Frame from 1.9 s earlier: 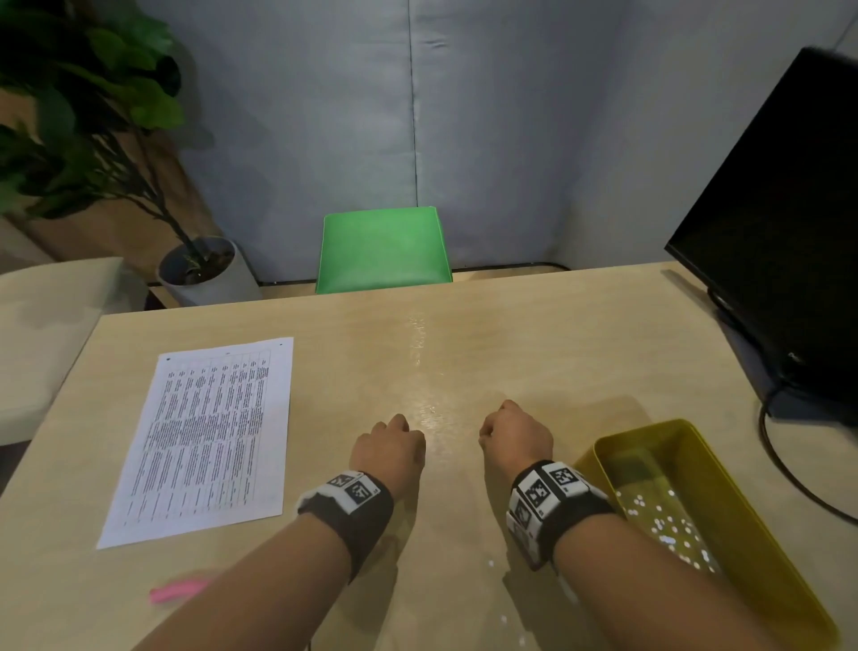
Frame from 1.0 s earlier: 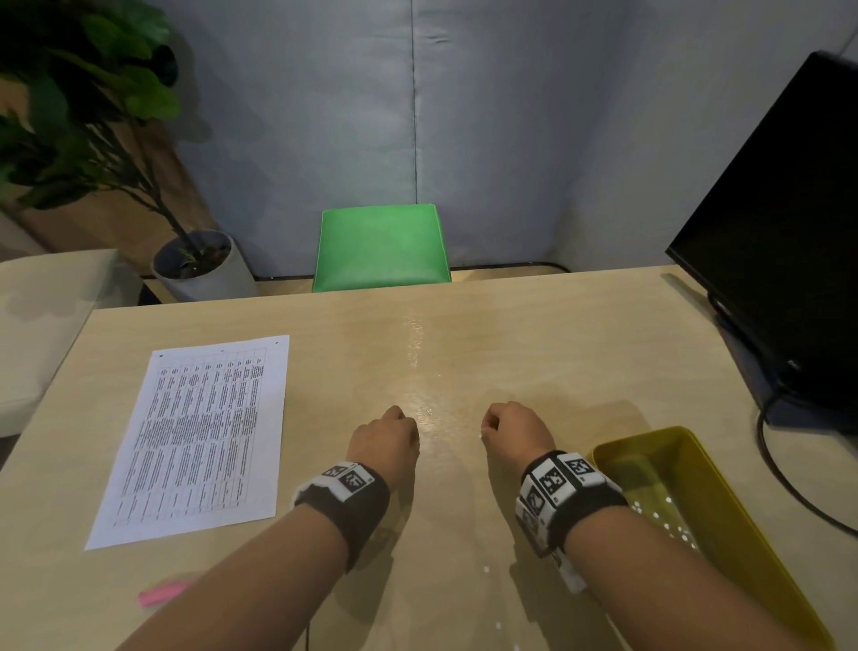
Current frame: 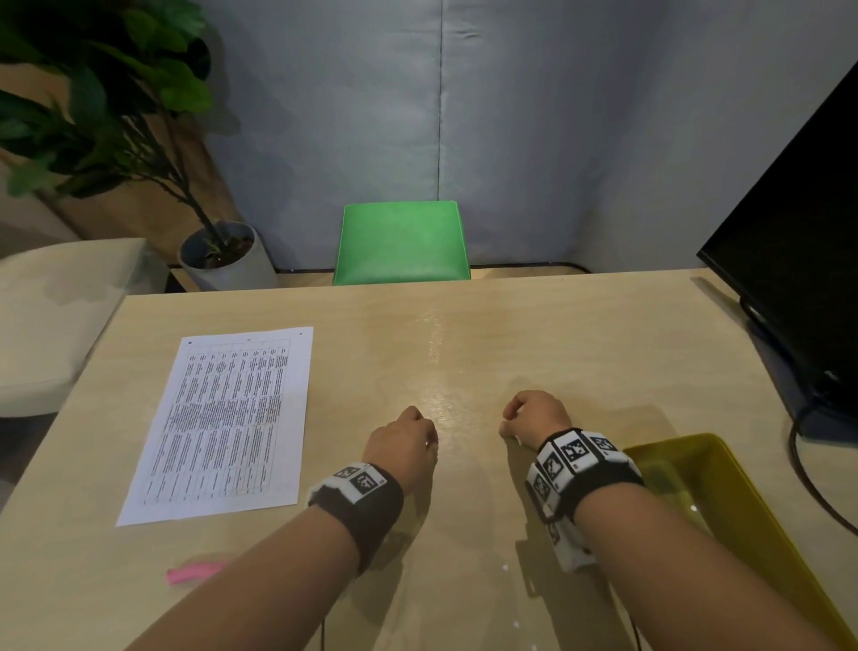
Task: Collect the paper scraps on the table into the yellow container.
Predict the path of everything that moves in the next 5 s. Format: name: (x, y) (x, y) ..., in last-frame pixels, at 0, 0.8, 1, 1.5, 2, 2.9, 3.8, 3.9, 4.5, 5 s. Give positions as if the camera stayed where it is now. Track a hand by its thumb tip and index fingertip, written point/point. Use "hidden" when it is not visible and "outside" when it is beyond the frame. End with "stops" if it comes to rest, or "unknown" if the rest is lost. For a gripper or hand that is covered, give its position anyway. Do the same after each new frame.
left hand: (435, 436)/(434, 438) (553, 413)/(546, 415) (650, 451)/(638, 451) (645, 451)/(634, 452) (728, 408)/(717, 408) (739, 422)/(728, 423) (711, 422)/(705, 420) (678, 416)/(673, 416) (410, 444)/(419, 435) (418, 464)/(428, 446)
right hand: (505, 428)/(507, 420) (589, 414)/(589, 417) (674, 461)/(671, 460) (719, 491)/(707, 489) (746, 438)/(742, 436) (768, 447)/(757, 444) (769, 452)/(748, 447) (737, 447)/(724, 441) (525, 434)/(508, 428) (531, 458)/(506, 438)

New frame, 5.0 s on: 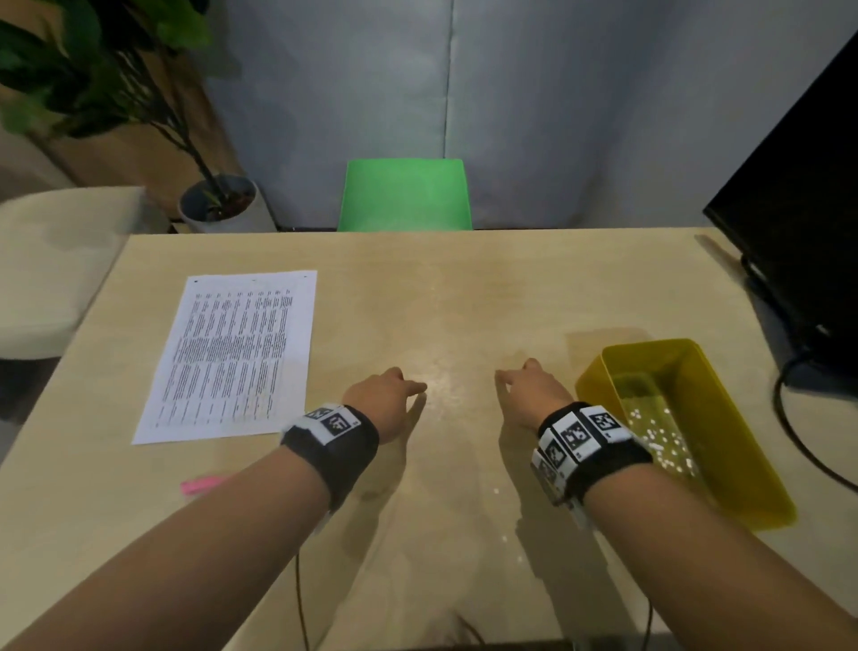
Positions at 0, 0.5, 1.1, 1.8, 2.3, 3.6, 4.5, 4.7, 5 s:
left hand: (418, 395)/(428, 382) (407, 408)/(416, 397) (413, 388)/(412, 390) (481, 331)/(477, 336) (672, 329)/(663, 335) (618, 343)/(625, 340) (392, 428)/(421, 395) (397, 430)/(426, 399) (398, 438)/(426, 402)
right hand: (526, 395)/(503, 378) (519, 391)/(502, 382) (520, 380)/(511, 384) (552, 344)/(547, 354) (738, 355)/(733, 351) (702, 376)/(685, 365) (500, 486)/(516, 442) (493, 485)/(517, 448) (492, 481)/(513, 444)

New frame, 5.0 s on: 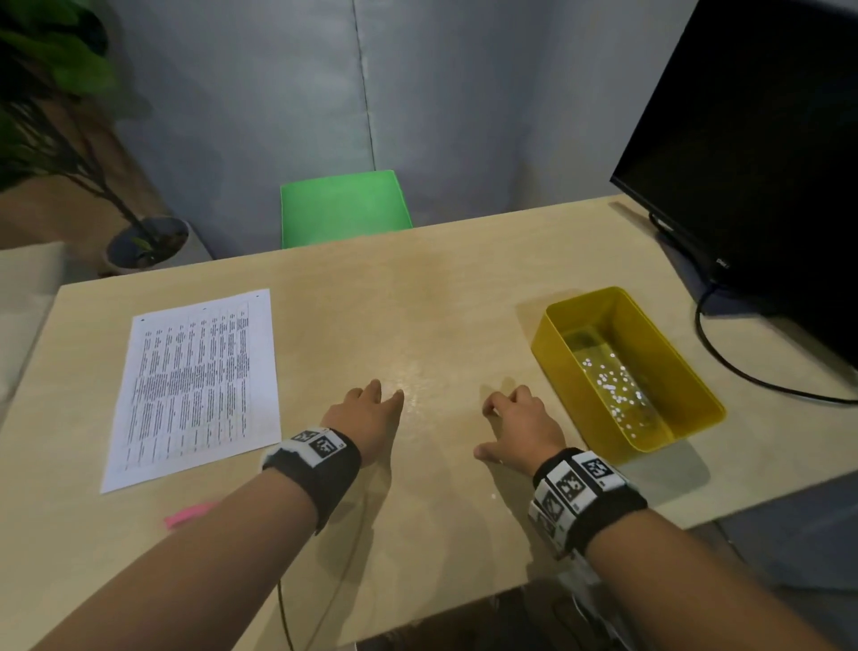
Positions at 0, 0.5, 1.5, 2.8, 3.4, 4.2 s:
small white paper scrap: (479, 455) (479, 455) (479, 455) (479, 455) (477, 401) (506, 355)
left hand: (378, 427)/(398, 390) (399, 393)/(398, 398) (391, 394)/(401, 378) (391, 381)/(399, 372) (389, 392)/(397, 378) (445, 334)/(445, 341)
right hand: (473, 448)/(486, 411) (475, 413)/(475, 411) (477, 407)/(476, 404) (484, 390)/(481, 395) (486, 389)/(479, 397) (504, 344)/(503, 350)

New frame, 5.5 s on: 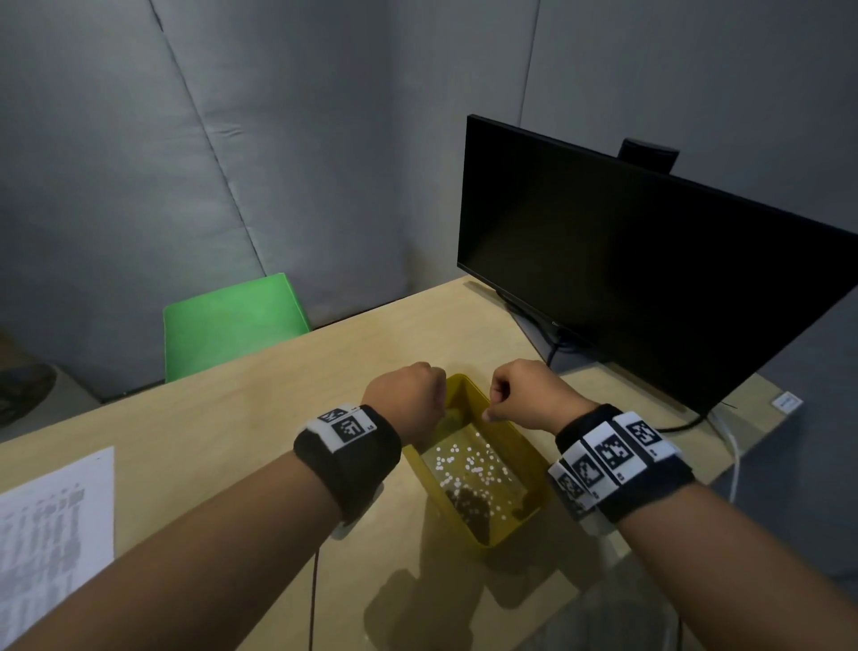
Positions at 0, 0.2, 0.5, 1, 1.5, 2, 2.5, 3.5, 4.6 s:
small white paper scrap: (363, 637) (363, 637) (363, 637) (363, 637) (365, 619) (366, 602) (368, 585) hidden hidden
left hand: (437, 395)/(440, 398) (397, 402)/(418, 394) (307, 466)/(336, 454) (288, 561)/(339, 516) (297, 569)/(341, 517) (311, 564)/(338, 526) (311, 540)/(311, 545) (442, 413)/(454, 415) (378, 447)/(388, 432)
right hand: (484, 413)/(494, 404) (466, 411)/(468, 411) (394, 454)/(398, 454) (367, 577)/(374, 554) (357, 632)/(379, 571) (357, 609)/(368, 580) (368, 572)/(373, 577) (479, 428)/(473, 430) (401, 467)/(396, 461)

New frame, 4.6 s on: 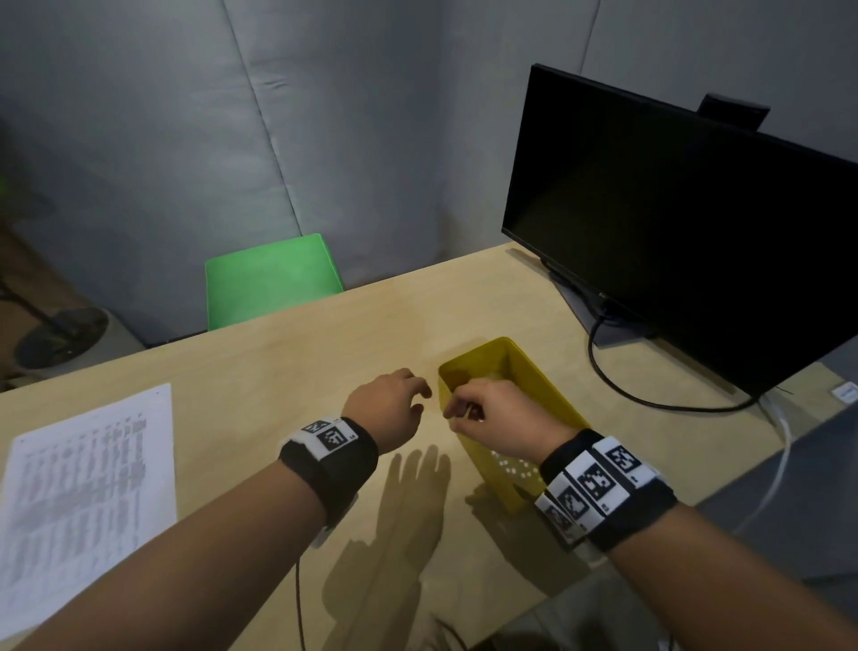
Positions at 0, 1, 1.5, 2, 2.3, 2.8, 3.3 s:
small white paper scrap: hidden hidden hidden (418, 518) (408, 485) hidden hidden
left hand: (425, 399)/(434, 387) (325, 535)/(320, 461) (326, 537)/(321, 462) (330, 527)/(323, 470) (322, 514)/(321, 475) (311, 479)/(314, 447) (321, 449)/(315, 430)
right hand: (450, 418)/(444, 413) (416, 580)/(426, 481) (413, 571)/(426, 485) (419, 510)/(418, 511) (410, 472)/(411, 477) (496, 384)/(493, 388) (513, 378)/(498, 386)

